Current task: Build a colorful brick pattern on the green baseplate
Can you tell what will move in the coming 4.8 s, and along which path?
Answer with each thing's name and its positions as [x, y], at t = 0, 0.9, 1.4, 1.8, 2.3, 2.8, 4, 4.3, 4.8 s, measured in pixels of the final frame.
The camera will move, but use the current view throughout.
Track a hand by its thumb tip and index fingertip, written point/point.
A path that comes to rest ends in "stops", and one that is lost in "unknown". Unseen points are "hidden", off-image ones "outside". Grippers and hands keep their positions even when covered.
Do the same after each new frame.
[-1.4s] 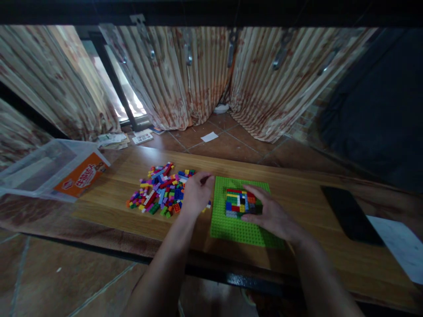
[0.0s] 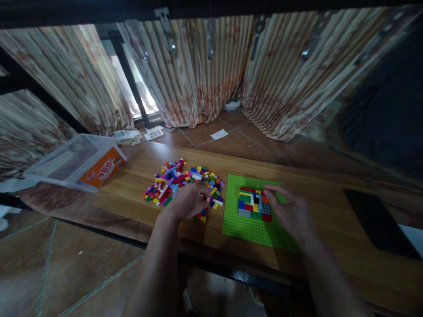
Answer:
small white brick: [204, 197] [245, 197] [242, 202] stops
left hand: [205, 204]/[211, 203] [247, 203]/[251, 201] [238, 201]/[244, 204] [239, 200]/[244, 203] [239, 198]/[243, 196] [240, 199]/[243, 196] [199, 183]/[201, 179] [197, 181]/[201, 179] [240, 188]/[243, 185]
right hand: [268, 191]/[262, 189] [250, 200]/[244, 198] [247, 202]/[244, 205] [250, 200]/[248, 202] [252, 198]/[255, 190] [252, 198]/[253, 189] [250, 199]/[251, 190] [250, 199]/[250, 190] [271, 189]/[267, 184]

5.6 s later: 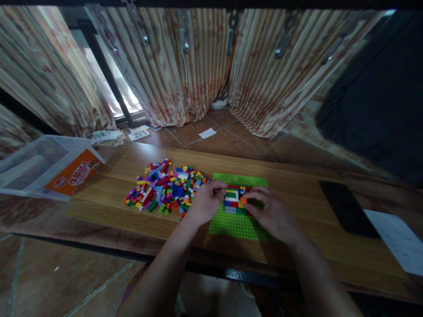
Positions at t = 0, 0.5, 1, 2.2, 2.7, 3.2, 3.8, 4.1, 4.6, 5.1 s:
left hand: [225, 192]/[231, 190] [231, 199]/[237, 202] [233, 203]/[241, 203] [234, 208]/[237, 207] [228, 200]/[233, 200] [221, 194]/[226, 191] [200, 183]/[206, 180] [171, 187]/[177, 184] [154, 196]/[158, 189] [162, 200]/[162, 198]
right hand: [245, 202]/[241, 200] [246, 203]/[240, 200] [244, 203]/[240, 200] [240, 201]/[235, 203] [246, 197]/[242, 193] [243, 196]/[251, 183] [242, 196]/[247, 186] [253, 189]/[255, 184] [250, 190]/[253, 187] [248, 191]/[250, 188]

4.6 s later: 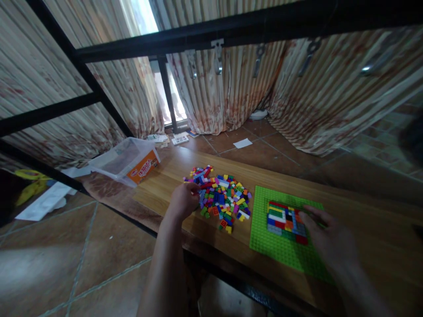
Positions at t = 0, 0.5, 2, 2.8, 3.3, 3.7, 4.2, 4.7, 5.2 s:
long white brick: [245, 215] [245, 215] [245, 215] [242, 212] [280, 217] [273, 217] stops
left hand: [198, 196]/[201, 190] [204, 201]/[203, 199] [200, 194]/[201, 195] [205, 191]/[205, 191] [249, 206]/[254, 208] [265, 219]/[270, 222] [263, 217]/[268, 221] [265, 215]/[268, 225] [269, 213]/[267, 224]
right hand: [300, 211]/[302, 208] [297, 212]/[298, 209] [289, 213]/[284, 206] [245, 215]/[239, 213] [289, 218]/[283, 218] [279, 221]/[277, 223] [301, 215]/[297, 216] [282, 218]/[279, 221] [281, 218]/[279, 222]

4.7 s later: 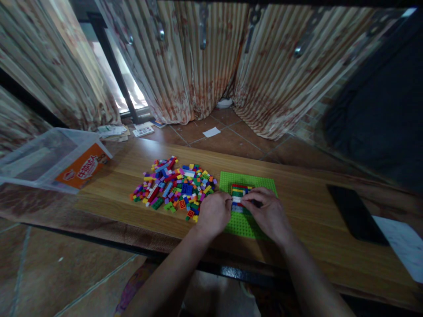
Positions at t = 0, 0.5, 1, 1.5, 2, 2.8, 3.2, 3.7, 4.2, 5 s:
left hand: [229, 200]/[232, 207] [232, 197]/[231, 207] [231, 197]/[232, 208] [216, 185]/[218, 194] [188, 192]/[193, 191] [203, 192]/[211, 188] [203, 195]/[209, 191] [202, 196]/[208, 194] [201, 200]/[210, 195] [201, 199]/[213, 196]
right hand: [242, 200]/[241, 203] [242, 199]/[241, 203] [243, 198]/[242, 202] [258, 188]/[255, 191] [240, 197]/[246, 198] [240, 197]/[244, 201] [246, 194]/[245, 199] [251, 191]/[250, 196] stops

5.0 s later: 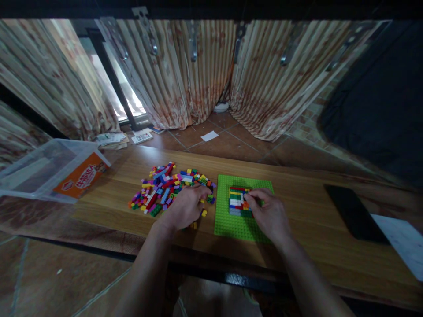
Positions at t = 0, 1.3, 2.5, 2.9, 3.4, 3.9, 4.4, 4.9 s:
long yellow brick: [202, 202] [268, 194] [253, 203] stops
left hand: [199, 204]/[211, 200] [230, 194]/[232, 190] [232, 201]/[234, 195] [231, 202]/[235, 197] [231, 203]/[236, 197] [231, 202]/[234, 197] [207, 178]/[208, 175] [188, 171]/[189, 170]
right hand: [247, 195]/[245, 199] [274, 197]/[271, 197] [253, 207]/[254, 208] [256, 204]/[253, 206] [253, 204]/[251, 201] [259, 201]/[255, 198] [266, 192]/[261, 191] [209, 217]/[203, 213]

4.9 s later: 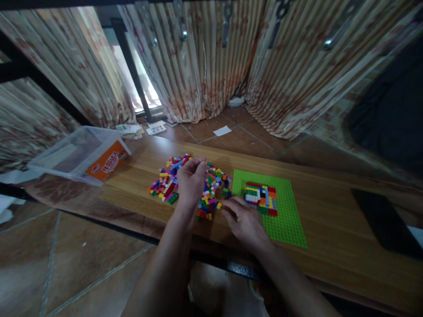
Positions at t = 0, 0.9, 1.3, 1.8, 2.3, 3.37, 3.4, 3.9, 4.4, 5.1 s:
small yellow brick: [219, 206] [252, 194] [277, 196] [274, 196] [273, 195] [272, 199] stops
right hand: [224, 210]/[218, 205] [253, 198]/[247, 193] [281, 197]/[277, 195] [275, 198]/[273, 193] [273, 194]/[273, 193] [241, 203]/[234, 202] [234, 207]/[227, 205] [217, 210]/[211, 209] [258, 193]/[253, 189] [274, 200]/[276, 202]

